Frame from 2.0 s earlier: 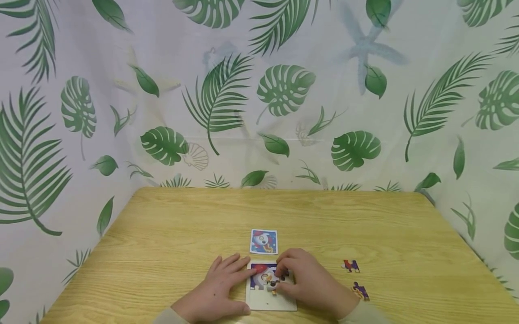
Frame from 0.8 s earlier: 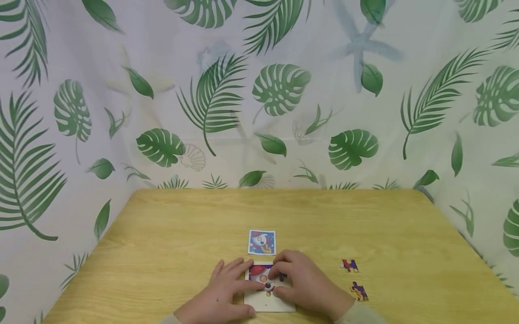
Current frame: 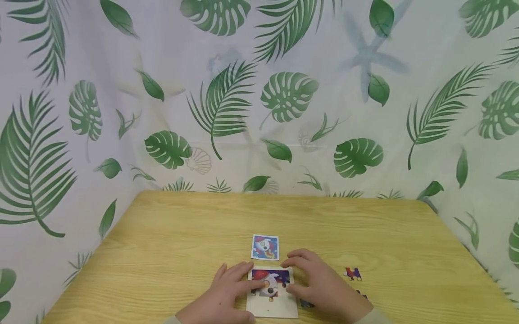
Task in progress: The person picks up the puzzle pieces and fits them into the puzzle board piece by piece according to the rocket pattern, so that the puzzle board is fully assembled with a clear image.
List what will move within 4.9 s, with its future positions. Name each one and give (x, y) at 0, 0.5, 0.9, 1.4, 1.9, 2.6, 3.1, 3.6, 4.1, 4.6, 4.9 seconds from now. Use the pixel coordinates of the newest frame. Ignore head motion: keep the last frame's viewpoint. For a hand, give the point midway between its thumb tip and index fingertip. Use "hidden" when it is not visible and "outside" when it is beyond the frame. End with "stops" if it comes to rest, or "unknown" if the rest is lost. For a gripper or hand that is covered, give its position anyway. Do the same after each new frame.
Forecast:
right hand: (289, 267) (314, 256) (334, 257) (356, 259) (354, 265) stops

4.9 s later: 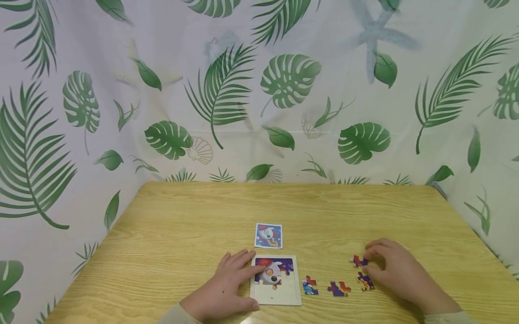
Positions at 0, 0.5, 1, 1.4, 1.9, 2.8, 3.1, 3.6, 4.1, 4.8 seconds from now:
red and purple puzzle piece: (359, 261) (315, 270) (289, 276) stops
right hand: (360, 256) (323, 264) (298, 269) stops

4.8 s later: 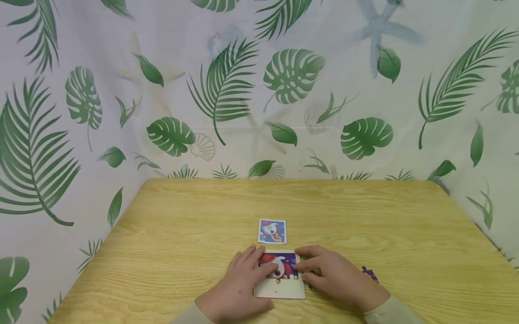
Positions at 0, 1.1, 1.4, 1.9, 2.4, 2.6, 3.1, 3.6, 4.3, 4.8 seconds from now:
blue and red puzzle piece: (311, 286) (311, 286) (311, 286) (315, 278) (316, 275) (314, 275) (281, 281) (265, 284) stops
left hand: (285, 272) (275, 268) stops
right hand: (301, 261) (324, 268) (323, 273) (322, 271) (323, 269) (321, 267) (293, 273) (279, 276) stops

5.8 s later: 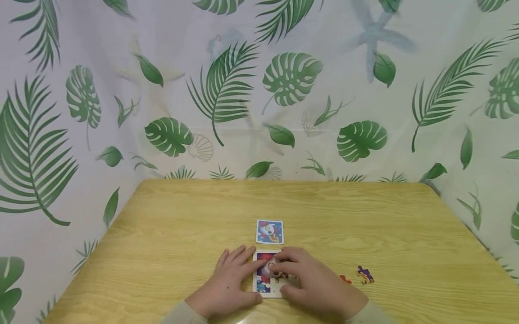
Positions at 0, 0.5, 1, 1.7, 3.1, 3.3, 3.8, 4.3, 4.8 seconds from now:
purple puzzle piece with orange flame: (345, 280) (345, 280) (345, 280) (340, 281) (282, 286) stops
right hand: (282, 268) (323, 255) (342, 271) (343, 274) (291, 278) (289, 278) (289, 276) stops

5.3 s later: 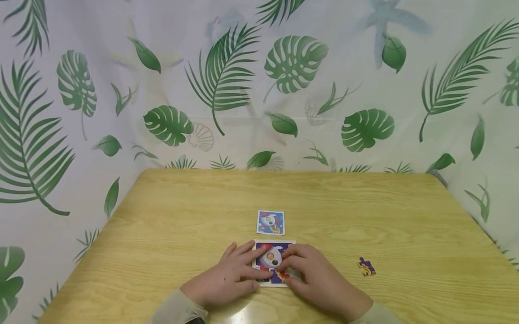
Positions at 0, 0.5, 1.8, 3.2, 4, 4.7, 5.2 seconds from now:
purple and yellow puzzle piece: (367, 266) (367, 266) (367, 266) (367, 269) (362, 266) (335, 263) (311, 267)
right hand: (288, 266) (288, 265) (353, 245) (367, 260) (361, 260) (338, 257) (316, 261)

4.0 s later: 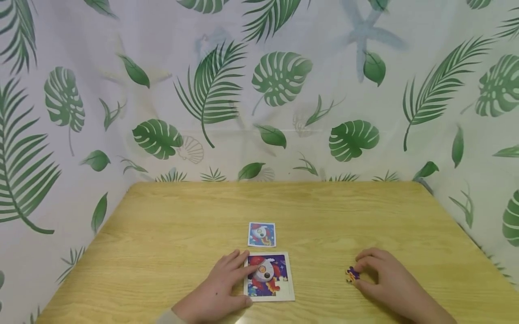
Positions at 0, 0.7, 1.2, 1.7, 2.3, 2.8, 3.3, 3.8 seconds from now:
purple and yellow puzzle piece: (353, 274) (326, 272) (302, 277) (287, 288) (287, 286) (287, 286) (282, 285) (280, 287)
left hand: (267, 271) (266, 270) (266, 270) (267, 270) (266, 271) (272, 276) (280, 285) (280, 291)
right hand: (351, 269) (329, 266) (307, 271) (294, 276) (290, 275) stops

